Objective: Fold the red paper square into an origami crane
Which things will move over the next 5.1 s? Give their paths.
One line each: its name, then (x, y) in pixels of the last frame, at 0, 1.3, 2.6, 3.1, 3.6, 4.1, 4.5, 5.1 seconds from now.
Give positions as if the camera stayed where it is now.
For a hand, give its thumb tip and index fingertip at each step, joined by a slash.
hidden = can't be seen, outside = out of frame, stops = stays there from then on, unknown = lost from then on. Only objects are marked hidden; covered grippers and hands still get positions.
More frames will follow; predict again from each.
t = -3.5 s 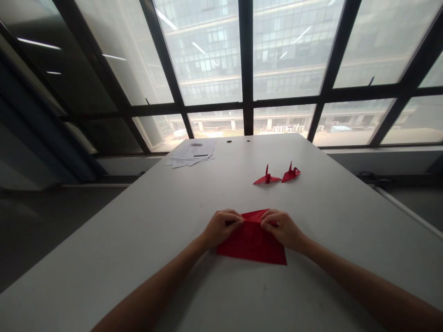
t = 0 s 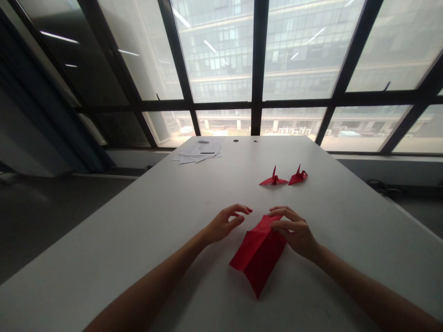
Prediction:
red origami paper sheet: (260, 251) (257, 233) (260, 230) (260, 233) (258, 222) (260, 223) (259, 221) (257, 220)
left hand: (246, 217)/(250, 216) (255, 220)/(255, 208) (249, 215)/(249, 201) (266, 256)/(266, 220) (266, 246)/(264, 223) (263, 241)/(265, 219) (263, 242)/(261, 215) (252, 223)/(249, 207)
right hand: (275, 226)/(269, 228) (266, 226)/(265, 225) (267, 228)/(264, 207) (269, 230)/(259, 215) (264, 231)/(265, 222) (263, 231)/(258, 212) stops

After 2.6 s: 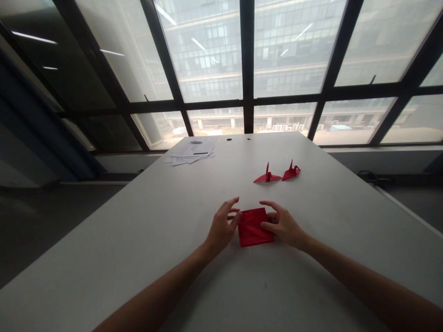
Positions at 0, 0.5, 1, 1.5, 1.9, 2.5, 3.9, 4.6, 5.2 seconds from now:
red origami paper sheet: (255, 227) (256, 230) (253, 219) (255, 220) (254, 219) (252, 218) (254, 218) stops
left hand: (243, 213)/(243, 199) (261, 252)/(261, 217) (261, 243)/(259, 220) (258, 238)/(259, 216) (258, 239)/(256, 212) (248, 221)/(244, 205) (251, 226)/(252, 212) (249, 228)/(255, 223) (254, 235)/(253, 222)
right hand: (261, 225)/(259, 204) (264, 227)/(253, 213) (258, 228)/(260, 219) (258, 228)/(253, 210) (260, 224)/(253, 210) (258, 226)/(254, 209) (264, 223)/(255, 210) (264, 224)/(255, 216) (266, 222)/(256, 213)

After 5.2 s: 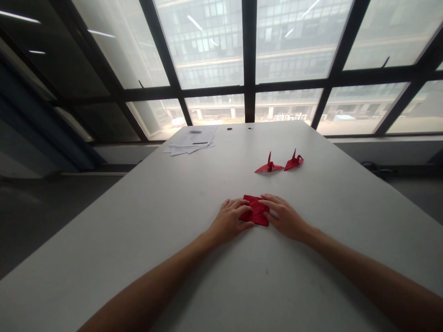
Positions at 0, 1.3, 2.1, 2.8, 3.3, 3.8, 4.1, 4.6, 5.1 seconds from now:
red origami paper sheet: (255, 211) (256, 210) (254, 209) (253, 215) (253, 223) (249, 224) (251, 226) stops
left hand: (254, 224)/(254, 212) (262, 235)/(262, 210) (250, 219)/(246, 200) (249, 217)/(250, 212) (252, 217)/(254, 215) (240, 213)/(249, 211) (244, 214)/(250, 209) (247, 218)/(252, 212) (248, 218)/(252, 212)
right hand: (267, 212)/(257, 203) (267, 211)/(259, 207) (262, 219)/(259, 215) (258, 233)/(251, 231) (259, 225)/(254, 224) (258, 230)/(254, 230) (259, 217)/(255, 213) (261, 218)/(257, 214) (262, 219)/(259, 216)

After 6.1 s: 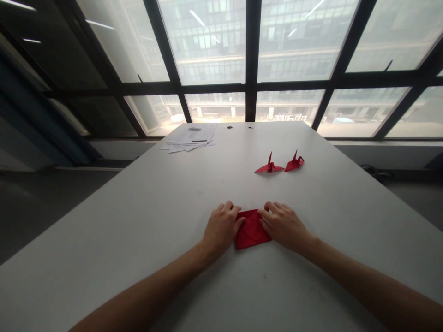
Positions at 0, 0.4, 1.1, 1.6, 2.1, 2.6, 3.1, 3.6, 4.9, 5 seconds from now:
left hand: (242, 219)/(242, 213) (242, 219)/(243, 219) (253, 224)/(260, 225) (253, 230)/(255, 230) (253, 226)/(259, 230) (253, 225)/(257, 229) (253, 226)/(257, 230) (247, 235)/(256, 230) (240, 268)/(250, 229) (236, 276)/(242, 230)

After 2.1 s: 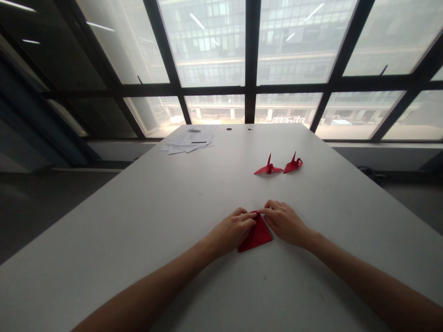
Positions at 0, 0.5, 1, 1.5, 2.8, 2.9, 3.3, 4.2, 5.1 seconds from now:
left hand: (253, 226)/(258, 230) (253, 226)/(257, 229) (253, 227)/(257, 230) (247, 235)/(256, 231) (240, 268)/(250, 229) (236, 277)/(242, 231) (250, 255)/(252, 222) (253, 264)/(254, 231) (246, 248)/(251, 231)
right hand: (266, 216)/(257, 214) (270, 216)/(255, 212) (271, 216)/(255, 212) (269, 217)/(254, 213) (269, 217)/(255, 214) (269, 218)/(255, 213) (269, 218)/(256, 214) (262, 223)/(255, 219) (261, 236)/(256, 232)

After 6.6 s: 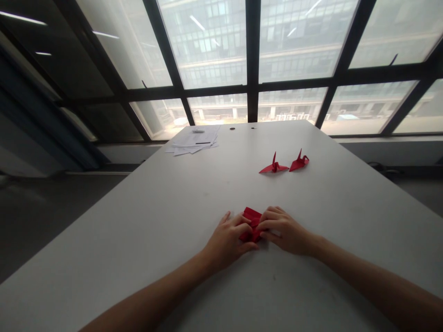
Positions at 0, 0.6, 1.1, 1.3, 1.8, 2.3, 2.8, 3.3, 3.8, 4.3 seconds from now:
left hand: (258, 249)/(253, 238) (256, 250)/(253, 236) (256, 241)/(253, 239) (250, 235)/(254, 223) (249, 237)/(258, 233) (249, 238)/(259, 234) (250, 237)/(255, 222) (259, 260)/(250, 219) (261, 273)/(255, 226) (253, 264)/(256, 225)
right hand: (261, 234)/(258, 235) (266, 237)/(263, 235) (261, 226)/(263, 231) (261, 225)/(262, 223) (268, 212)/(268, 216) (271, 216)/(265, 207) (259, 261)/(250, 220) (259, 260)/(249, 219) (259, 259)/(250, 220) (258, 251)/(252, 218)

